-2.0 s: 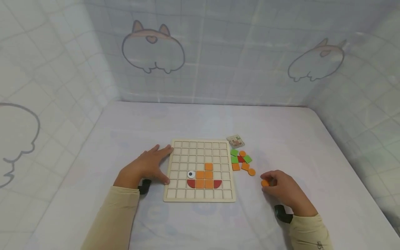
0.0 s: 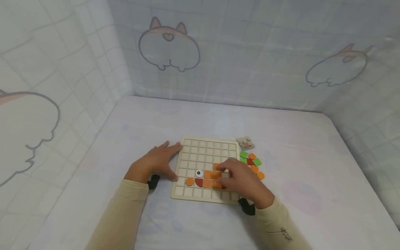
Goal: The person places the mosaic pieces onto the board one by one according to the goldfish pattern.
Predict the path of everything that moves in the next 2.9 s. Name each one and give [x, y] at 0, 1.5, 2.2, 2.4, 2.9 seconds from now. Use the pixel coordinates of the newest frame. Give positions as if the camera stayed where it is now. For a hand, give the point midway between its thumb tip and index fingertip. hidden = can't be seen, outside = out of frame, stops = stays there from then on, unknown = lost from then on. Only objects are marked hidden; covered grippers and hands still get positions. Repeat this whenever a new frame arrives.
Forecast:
orange round tile: [261, 176] [191, 173] [181, 171] stops
right hand: [211, 176] [182, 175] [172, 174] [178, 172] [230, 164]

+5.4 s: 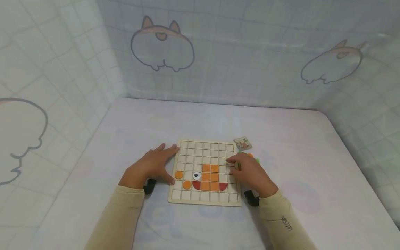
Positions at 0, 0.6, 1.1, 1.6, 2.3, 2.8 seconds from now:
orange square tile: hidden [244, 170] [244, 171] [222, 168] [198, 167] [198, 167]
right hand: [224, 167] [240, 172] [240, 173] [218, 169] [192, 169] [203, 165]

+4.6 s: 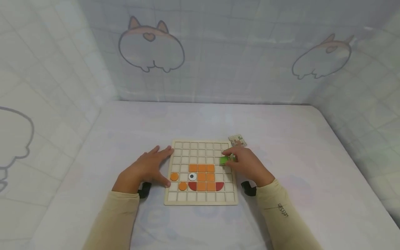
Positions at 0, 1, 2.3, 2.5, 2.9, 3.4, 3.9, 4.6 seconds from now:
green square tile: [237, 161] [236, 160] [226, 161] stops
green square tile: [236, 152] [236, 152] hidden hidden [235, 152] [235, 152] [222, 154] [218, 153]
right hand: [219, 160] [232, 161] [223, 163] [224, 161] [230, 153] [232, 153] [219, 155] [213, 158]

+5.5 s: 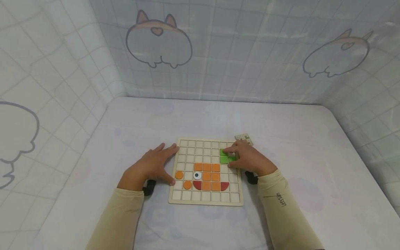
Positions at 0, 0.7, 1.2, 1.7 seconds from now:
right hand: [220, 160] [248, 152] [252, 154] [248, 156]

